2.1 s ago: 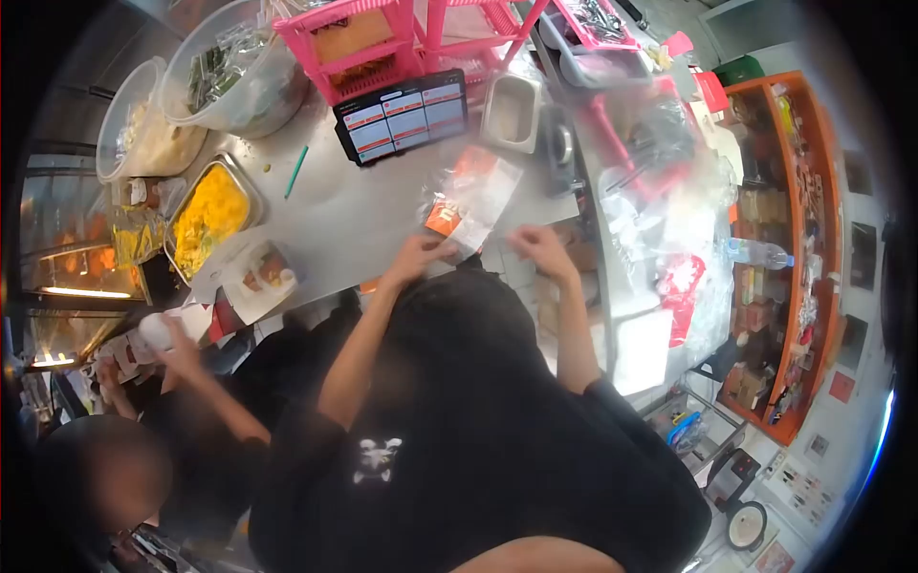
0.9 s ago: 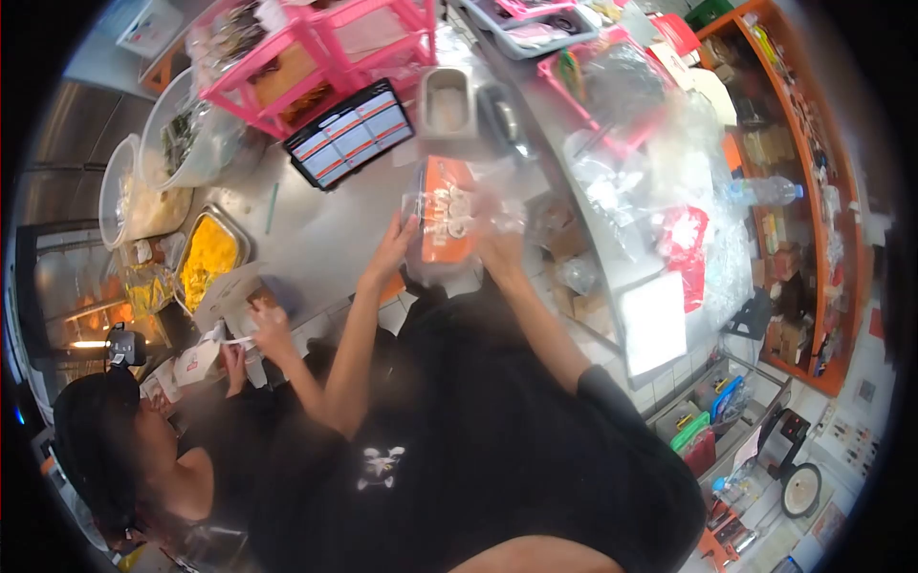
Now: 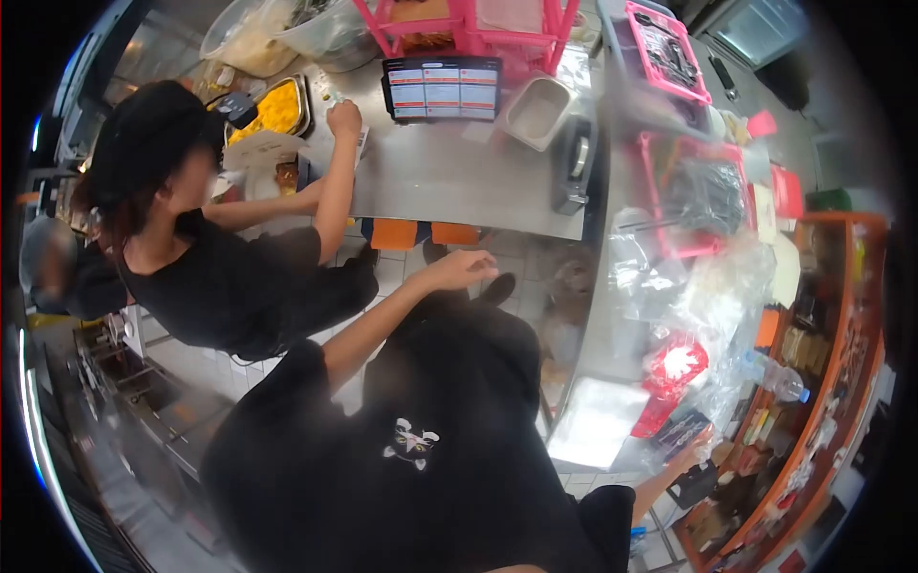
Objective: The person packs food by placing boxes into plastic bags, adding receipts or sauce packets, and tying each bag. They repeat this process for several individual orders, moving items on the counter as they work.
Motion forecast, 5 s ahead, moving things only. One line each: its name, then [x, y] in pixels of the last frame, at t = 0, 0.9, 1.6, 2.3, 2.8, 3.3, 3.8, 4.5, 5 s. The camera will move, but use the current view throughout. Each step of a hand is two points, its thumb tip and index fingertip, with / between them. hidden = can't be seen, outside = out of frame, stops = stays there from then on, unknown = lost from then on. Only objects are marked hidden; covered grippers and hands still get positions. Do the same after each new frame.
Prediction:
clear plastic bag: hidden hidden [560, 284] [507, 193] [510, 216] [501, 214] [492, 220] [490, 177] [439, 214]
left hand: [496, 272]/[494, 264] [430, 248]/[431, 243] [465, 300]/[482, 293] [491, 205]/[486, 208] [450, 202]/[443, 198] [472, 183]/[475, 166] [429, 194]/[459, 160] [428, 133]/[437, 110] [382, 248]/[385, 236]
right hand: [698, 432]/[723, 439] [601, 444]/[601, 439] [690, 296]/[669, 294] [487, 222]/[504, 210] [607, 242]/[620, 246] [530, 205]/[543, 209] [578, 207]/[586, 189] [593, 202]/[614, 185] [506, 250]/[508, 249]

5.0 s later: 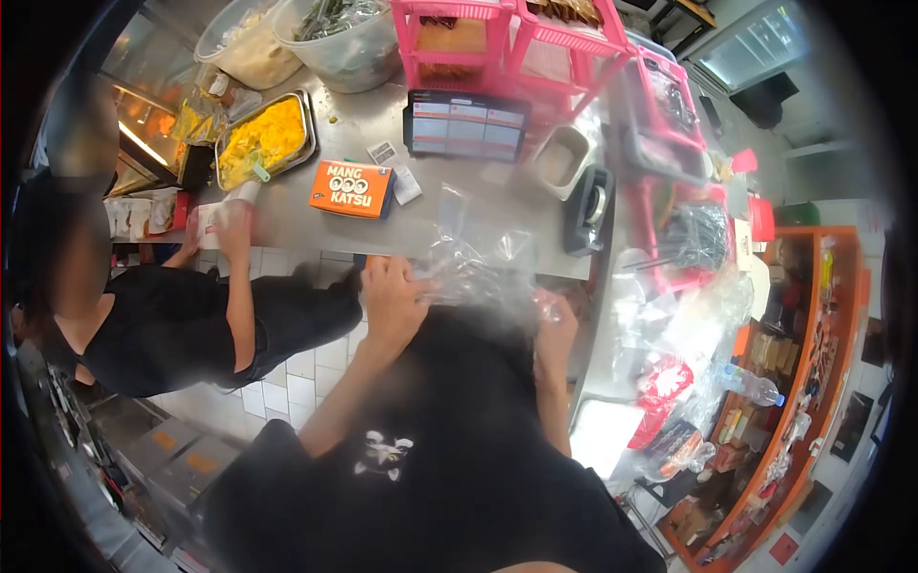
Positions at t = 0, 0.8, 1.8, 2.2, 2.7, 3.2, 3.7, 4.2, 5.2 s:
clear plastic bag: [480, 265] [456, 253] [432, 245] [438, 239] [442, 248] [444, 222] [471, 224] [461, 219] [482, 209]
left hand: [423, 298]/[426, 286] [425, 203]/[428, 211] [405, 285]/[388, 250] [405, 263]/[395, 223] [405, 262]/[400, 230] [400, 231]/[396, 199] [420, 194]/[422, 190] [470, 212]/[481, 197] [347, 223]/[353, 172]
right hand: [542, 300]/[542, 298] [505, 245]/[519, 225] [428, 294]/[436, 274] [446, 282]/[447, 277] [438, 306]/[440, 296] [478, 237]/[491, 214] [513, 255]/[521, 207] [479, 259]/[486, 238] [586, 226]/[599, 228]

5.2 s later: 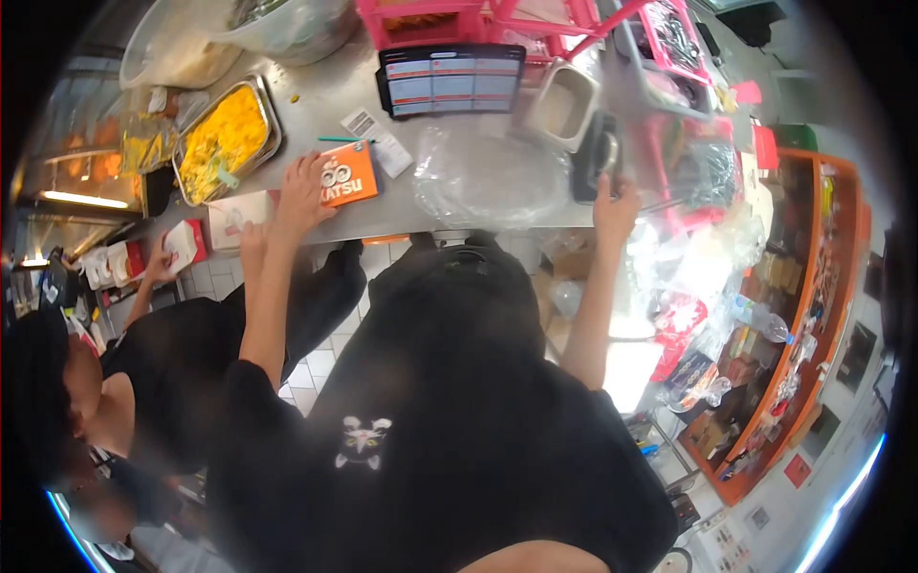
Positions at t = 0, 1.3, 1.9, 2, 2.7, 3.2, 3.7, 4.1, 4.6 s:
orange Mang Katsu food box: [340, 176] [342, 188] [338, 189] [330, 192] [313, 207] [340, 191] [336, 188] [357, 185] [519, 175]
left hand: [337, 211]/[332, 156] [363, 202]/[340, 206] [366, 204]/[338, 207] [355, 207]/[329, 202] [331, 222]/[330, 215] [363, 207]/[343, 197] [367, 202]/[331, 179] [376, 218]/[358, 150] [512, 211]/[545, 156]
right hand: [599, 180]/[612, 179] [363, 199]/[378, 194] [363, 199]/[371, 204] [366, 186]/[367, 196] [363, 216]/[367, 218] [368, 200]/[383, 198] [371, 202]/[378, 176] [557, 222]/[557, 203] [668, 134]/[665, 134]

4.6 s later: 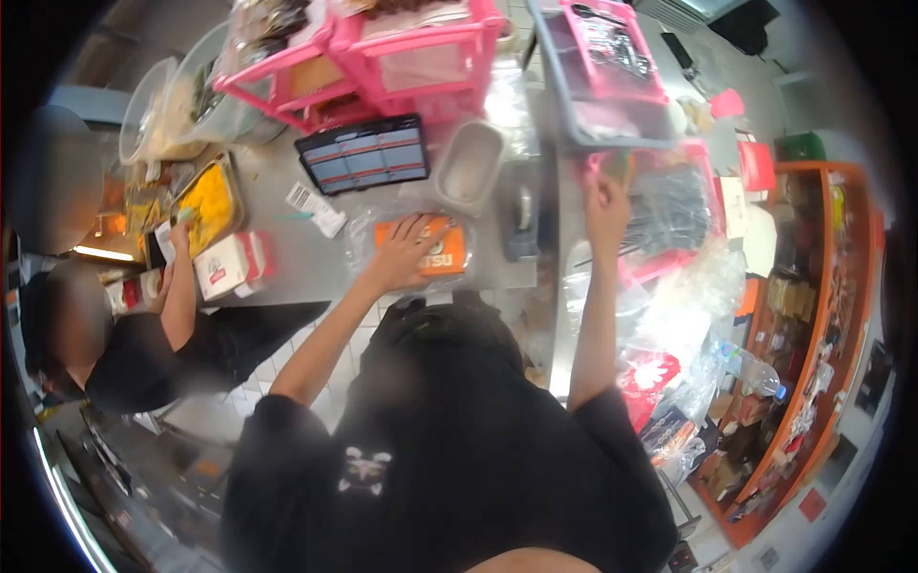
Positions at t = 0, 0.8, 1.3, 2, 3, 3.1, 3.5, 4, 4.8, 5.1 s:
orange Mang Katsu food box: [422, 246] [421, 248] [418, 249] [412, 280] [327, 298] [331, 293] [344, 278] [356, 264] [273, 257] [263, 289]
clear plastic bag: [413, 244] [413, 244] [413, 244] [402, 268] [355, 299] [353, 289] [368, 277] [366, 232] [262, 258] [249, 290]
small sauce packet: [617, 169] [669, 101] [538, 136] hidden hidden hidden hidden hidden hidden hidden
left hand: [425, 279]/[448, 224] [423, 283]/[444, 227] [412, 278]/[394, 224] [413, 301]/[394, 256] [323, 305]/[346, 302] [377, 333]/[359, 295] [403, 293]/[392, 222] [369, 243]/[370, 211] [260, 255]/[248, 238] [249, 277]/[241, 261]
right hand: [590, 178]/[592, 176] [636, 99]/[636, 96] [526, 150]/[526, 139] [394, 239]/[415, 241] [390, 298]/[391, 278] [361, 300]/[365, 278] [344, 301]/[347, 279] [388, 196]/[394, 189] [371, 244]/[375, 223] [392, 256]/[398, 234]

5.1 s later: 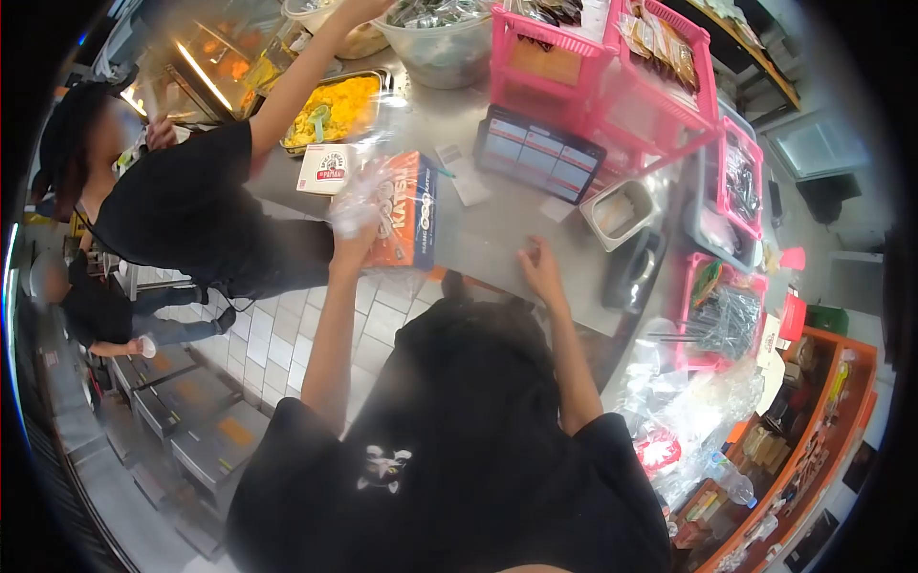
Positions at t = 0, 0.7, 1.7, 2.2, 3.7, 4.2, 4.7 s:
orange Mang Katsu food box: [400, 211] [445, 235] [463, 230] [481, 224] [502, 245] stops
clear plastic bag: [382, 203] [442, 224] [462, 227] [465, 224] [488, 257] stops
left hand: [393, 190]/[388, 171] [449, 225]/[459, 209] [477, 225]/[489, 190] [461, 220]/[470, 189] [492, 255]/[494, 246] [491, 257]/[493, 245] [486, 251]/[494, 237]
right hand: [519, 252]/[531, 236] [541, 236]/[564, 211] [546, 228]/[576, 195] [549, 228]/[577, 195] [615, 207]/[615, 204] [611, 207]/[613, 200] [508, 246]/[507, 241]

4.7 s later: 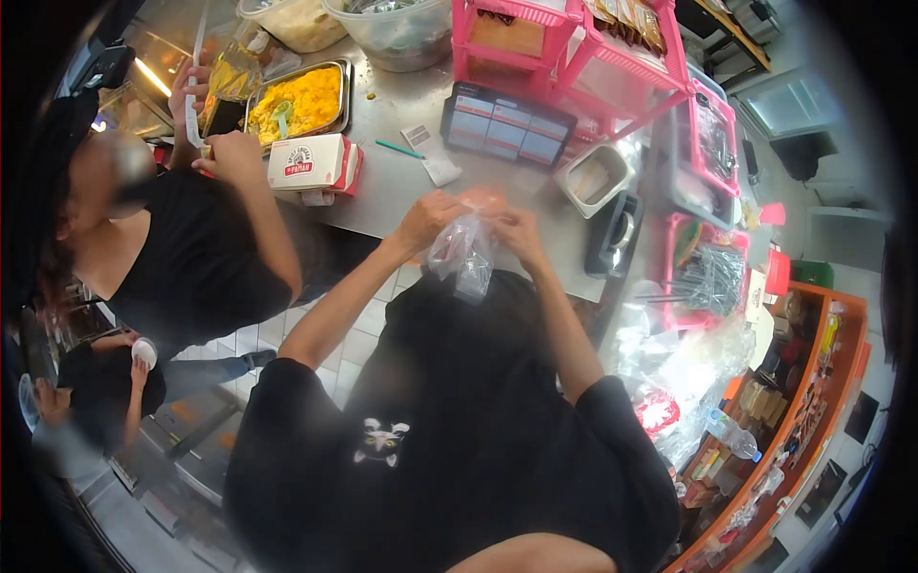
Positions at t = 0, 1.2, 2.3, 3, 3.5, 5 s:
clear plastic bag: [466, 241] [465, 211] [472, 211] [480, 229] [486, 232] [473, 219]
left hand: [462, 228]/[469, 213] [456, 226]/[457, 224] [465, 223]/[464, 215] [464, 222]/[468, 215] [466, 219]/[471, 207] [408, 97]/[391, 99]
right hand: [485, 221]/[483, 217] [484, 221]/[479, 225] [484, 227]/[486, 212] [476, 216]/[486, 190] [481, 213]/[485, 200] [616, 261]/[613, 262]

